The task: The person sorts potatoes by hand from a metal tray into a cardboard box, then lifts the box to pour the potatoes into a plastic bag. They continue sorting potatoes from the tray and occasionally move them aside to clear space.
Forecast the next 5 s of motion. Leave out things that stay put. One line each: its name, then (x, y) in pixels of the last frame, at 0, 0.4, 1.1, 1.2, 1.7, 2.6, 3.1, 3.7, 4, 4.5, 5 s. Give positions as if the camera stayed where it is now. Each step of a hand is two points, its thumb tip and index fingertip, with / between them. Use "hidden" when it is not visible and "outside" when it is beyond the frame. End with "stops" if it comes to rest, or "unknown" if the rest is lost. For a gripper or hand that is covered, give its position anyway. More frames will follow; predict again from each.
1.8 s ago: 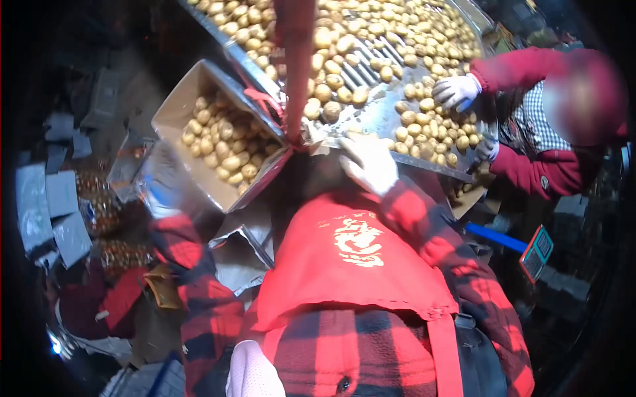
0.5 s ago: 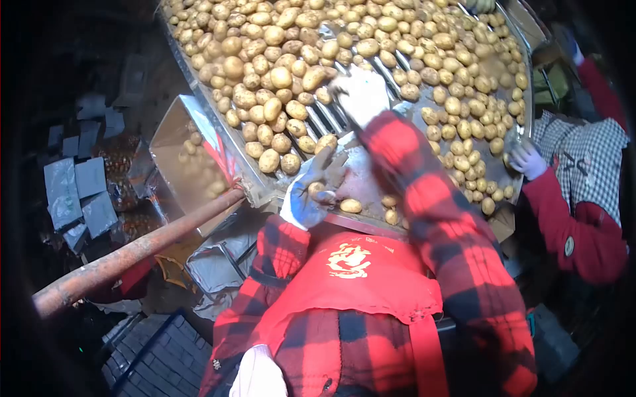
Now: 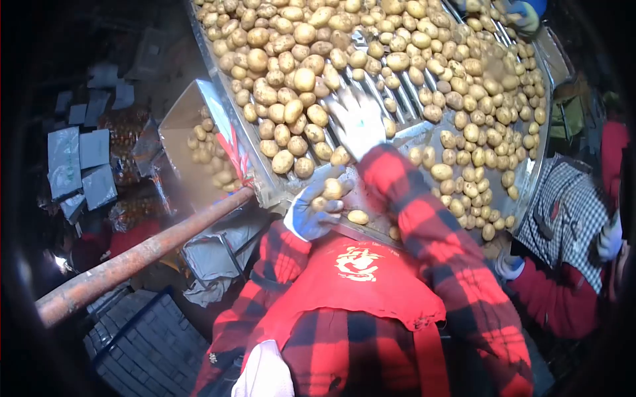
pair of yellow potatoes: (327, 195) (305, 193) (302, 174) (301, 177) (295, 193) (262, 253) (222, 283) (189, 266) (129, 187) hidden hidden
oblong potatoes: hidden hidden (383, 85) (360, 64) (338, 115) (297, 220) (161, 291) hidden hidden hidden hidden
left hand: (318, 181)/(340, 169) (295, 171)/(321, 167) (291, 158)/(316, 149) (288, 161)/(311, 151) (278, 179)/(301, 167) (253, 243)/(268, 232) (220, 285)/(221, 274) (181, 263)/(184, 255) (130, 184)/(134, 177) (216, 205)/(224, 193) (324, 212)/(330, 200)
right hand: (341, 122)/(333, 101) (362, 151)/(361, 131) (385, 79)/(374, 56) (355, 60)/(349, 37) (345, 52)/(348, 44) (307, 247)/(302, 222) (162, 291)/(159, 289) (213, 250)/(212, 233) (312, 260)/(315, 245) (345, 225)/(348, 208) (393, 206)/(397, 186)

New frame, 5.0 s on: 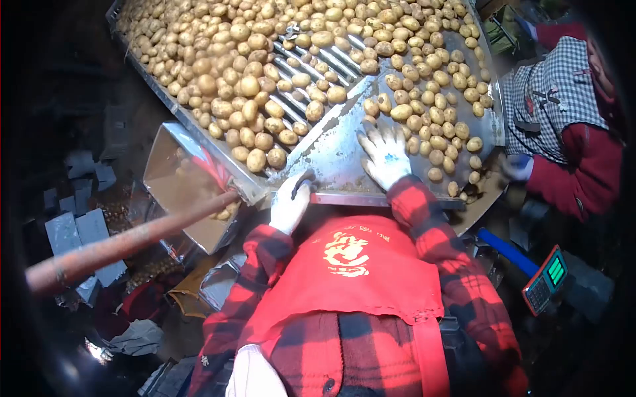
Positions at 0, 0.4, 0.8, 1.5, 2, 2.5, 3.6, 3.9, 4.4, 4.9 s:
handful of small potatoes: hidden hidden hidden hidden hidden hidden hidden hidden (351, 64) (415, 151)
small yellow potato: hidden hidden hidden hidden hidden hidden hidden hidden (269, 116) (270, 175)
left hand: (305, 185)/(308, 174) (299, 180)/(302, 169) (300, 166)/(310, 158) (219, 226)/(215, 218) (280, 199)/(294, 193) (301, 105)/(289, 92) (307, 102)/(296, 94) (304, 101)/(294, 92) (257, 116)/(266, 105) (371, 86)/(363, 84)
right hand: (369, 157)/(363, 137) (397, 131)/(395, 103) (383, 107)/(391, 92) (331, 116)/(325, 99) (332, 85)/(308, 57) (328, 79)/(297, 58) (301, 75)/(288, 62) (320, 86)/(311, 73) (333, 48)/(329, 51) (419, 119)/(398, 119)

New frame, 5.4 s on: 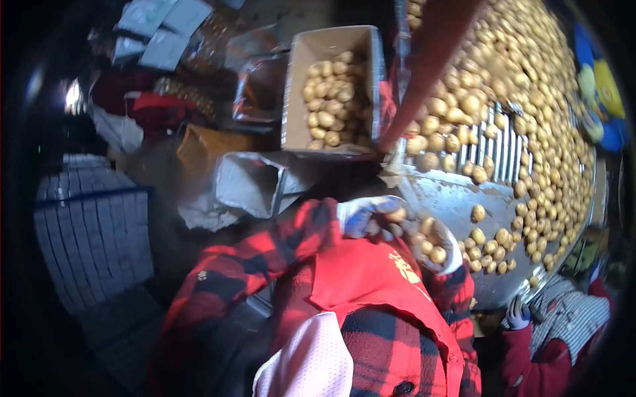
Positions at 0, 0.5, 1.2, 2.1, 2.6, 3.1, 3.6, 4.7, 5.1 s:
handful of small potatoes: (429, 244) (240, 177) hidden hidden hidden hidden hidden hidden hidden
small yellow potato: (396, 214) (238, 182) hidden hidden hidden hidden hidden hidden hidden
round potato: hidden hidden hidden hidden hidden hidden (533, 223) (505, 214) (438, 198)
left hand: (396, 204)/(407, 216) (227, 181)/(236, 181) (425, 202)/(436, 194) (478, 188)/(488, 181) (555, 125)/(558, 113) (545, 145)/(550, 143) (507, 149)/(516, 150) (496, 193)/(498, 198) (445, 179)/(450, 183)
right hand: (439, 223)/(418, 217) (247, 169)/(250, 171) (428, 220)/(439, 208) (515, 196)/(529, 184) (563, 147)/(569, 146) (552, 164)/(558, 159) (501, 197)/(513, 185) (512, 225)/(520, 205) (458, 211)/(471, 190)

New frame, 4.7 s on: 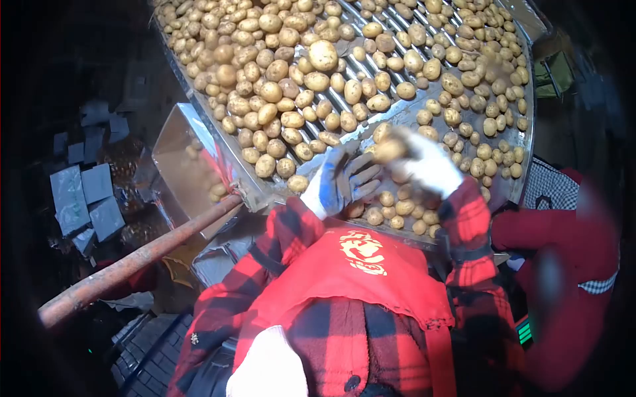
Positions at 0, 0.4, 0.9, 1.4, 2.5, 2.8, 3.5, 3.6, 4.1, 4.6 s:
round potato: (389, 150) (298, 204) (313, 238) (195, 212) hidden hidden hidden hidden hidden hidden
handful of small round potatoes: hidden hidden hidden hidden (307, 239) (321, 227) (296, 217) (302, 219) (335, 239) (328, 245)
left hand: (345, 152)/(363, 145) (292, 183)/(307, 176) (320, 223)/(340, 201) (184, 212)/(201, 203) (314, 224)/(325, 208) (325, 199)/(347, 197) (295, 183)/(304, 193) (301, 190)/(310, 201) (345, 220)/(367, 216) (332, 218)/(359, 231)
right hand: (405, 154)/(402, 123) (341, 187)/(335, 159) (362, 165)/(360, 145) (322, 270)/(321, 254) (414, 204)/(421, 188) (363, 210)/(365, 203) (377, 228)/(379, 211) (429, 225)/(437, 210) (418, 220)/(413, 205) (458, 206)/(463, 191)

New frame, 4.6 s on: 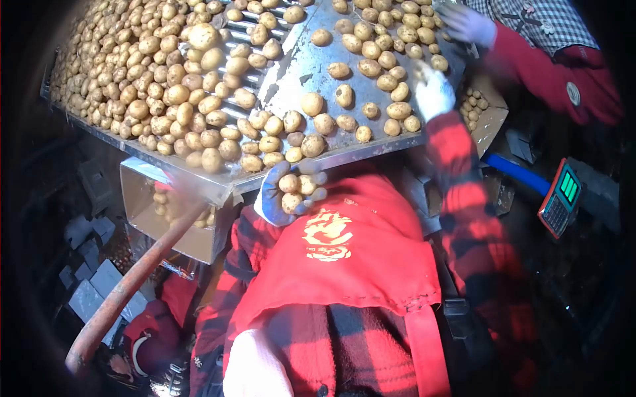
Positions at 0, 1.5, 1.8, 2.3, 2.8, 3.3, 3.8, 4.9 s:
handful of yellow potatoes: hidden hidden hidden hidden (259, 201) (233, 166) (209, 153) (204, 85)
large pale potato: (204, 37) (204, 37) (204, 37) (204, 37) (204, 37) (204, 37) (238, 81) (237, 120)
left hand: (282, 161)/(318, 159) (405, 168)/(409, 154) (323, 184)/(334, 174) (278, 197)/(296, 190) (247, 181)/(258, 162) (213, 150)/(224, 133) (193, 135)/(203, 114) (185, 78)/(203, 53)
right hand: (414, 83)/(410, 67) (468, 153)/(479, 142) (279, 127)/(261, 114) (287, 158)/(275, 162) (222, 105)/(209, 99) (214, 119)/(199, 110) (220, 50)/(206, 47) (204, 16)/(190, 14)

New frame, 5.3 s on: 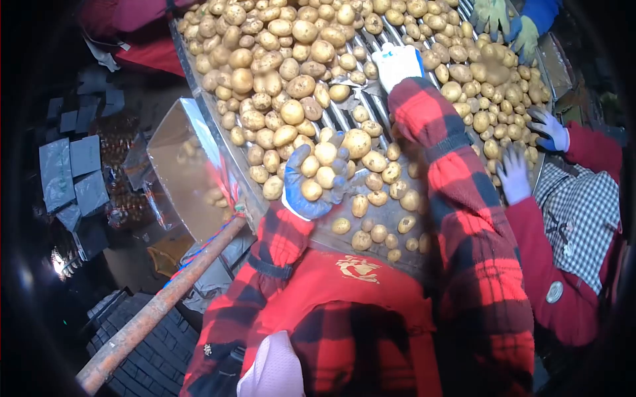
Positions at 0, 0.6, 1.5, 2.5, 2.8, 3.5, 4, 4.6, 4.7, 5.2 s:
handful of yellow potatoes: (318, 171) (308, 175) (297, 232) (281, 253) (288, 261) hidden hidden hidden hidden hidden
left hand: (305, 148)/(337, 134) (320, 171)/(331, 152) (274, 207)/(303, 195) (263, 230)/(288, 225) (277, 235)/(306, 234) (415, 304)/(418, 298) (316, 253)/(322, 245) (313, 239)/(316, 228) stops
right hand: (381, 64)/(380, 59) (348, 97)/(350, 70) (360, 244)/(356, 227) (339, 152)/(334, 136) (327, 225)/(321, 210) (442, 304)/(457, 301) (311, 213)/(298, 198) (424, 124)/(436, 102) (378, 169)/(378, 146) (313, 193)/(292, 180)

